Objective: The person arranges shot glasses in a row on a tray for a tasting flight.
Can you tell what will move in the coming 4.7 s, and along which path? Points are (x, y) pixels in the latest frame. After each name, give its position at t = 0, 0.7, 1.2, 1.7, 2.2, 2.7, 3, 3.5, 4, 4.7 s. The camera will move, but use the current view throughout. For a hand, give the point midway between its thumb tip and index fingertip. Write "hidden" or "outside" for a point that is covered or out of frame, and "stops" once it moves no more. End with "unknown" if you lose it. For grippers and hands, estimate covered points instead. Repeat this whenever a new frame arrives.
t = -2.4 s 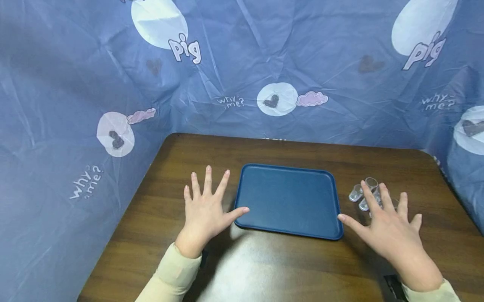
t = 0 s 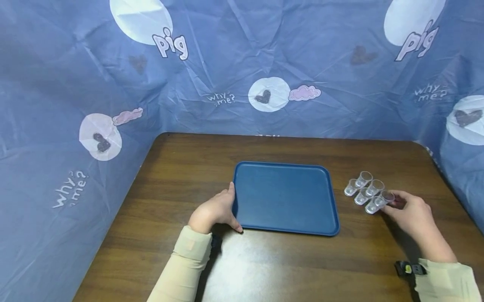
clear shot glass: (386, 199) (385, 198) (391, 196) (405, 185) (347, 179) (290, 179) (270, 179) (256, 179) stops
right hand: (375, 198) (374, 197) (382, 195) (394, 183) (338, 178) (283, 179) (264, 180) (252, 179) (249, 179) (261, 175)

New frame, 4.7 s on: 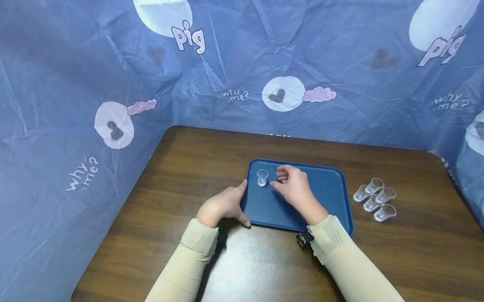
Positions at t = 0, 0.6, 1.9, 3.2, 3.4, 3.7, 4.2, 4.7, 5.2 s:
clear shot glass: (384, 213) (384, 213) (384, 213) (387, 213) (391, 212) (393, 210) (382, 204) (357, 197) (335, 191)
right hand: (270, 174) (307, 165) (376, 193) (378, 210) (382, 209) (383, 207) (369, 201) (347, 195) (327, 190)

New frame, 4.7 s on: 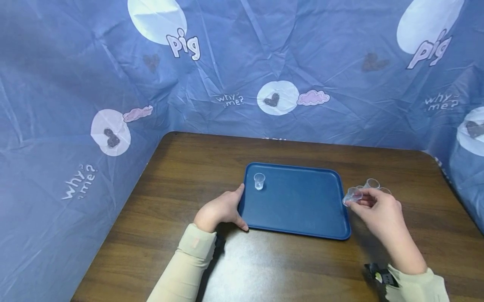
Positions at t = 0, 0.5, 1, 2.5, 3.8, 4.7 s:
clear shot glass: (352, 197) (331, 193) (310, 189) (275, 183) stops
right hand: (343, 196) (323, 191) (303, 188) (270, 183) (274, 180) (301, 176)

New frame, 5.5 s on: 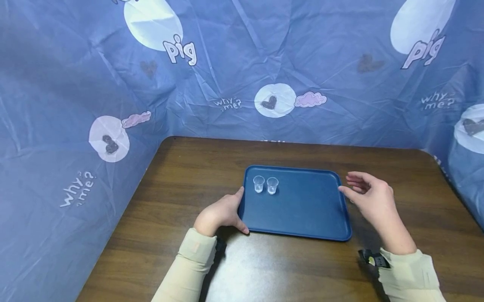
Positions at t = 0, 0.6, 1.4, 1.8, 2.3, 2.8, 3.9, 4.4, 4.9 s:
clear shot glass: (369, 205) (369, 205) (369, 205) (369, 205) (370, 205) (370, 204) (359, 199) (341, 193) (314, 191)
right hand: (335, 179) (358, 183) (365, 195) (363, 200) (362, 203) (361, 203) (351, 197) (333, 191) (307, 189)

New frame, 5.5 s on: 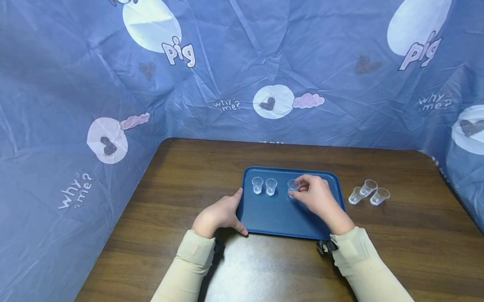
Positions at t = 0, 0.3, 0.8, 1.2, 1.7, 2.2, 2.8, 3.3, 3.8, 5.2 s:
right hand: (287, 187) (283, 187) (279, 187) (280, 188) (286, 187) (299, 184) (321, 181) (341, 179) (357, 182) (374, 192)

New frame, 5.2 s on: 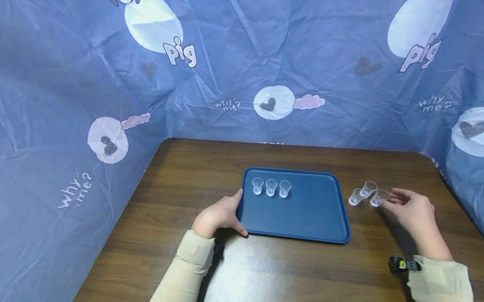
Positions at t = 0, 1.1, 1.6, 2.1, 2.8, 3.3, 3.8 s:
clear shot glass: (380, 198) (380, 198) (384, 195) (378, 189) (352, 185) (336, 187) (320, 190)
right hand: (374, 193) (369, 197) (372, 194) (367, 188) (343, 185) (326, 186) (311, 189)

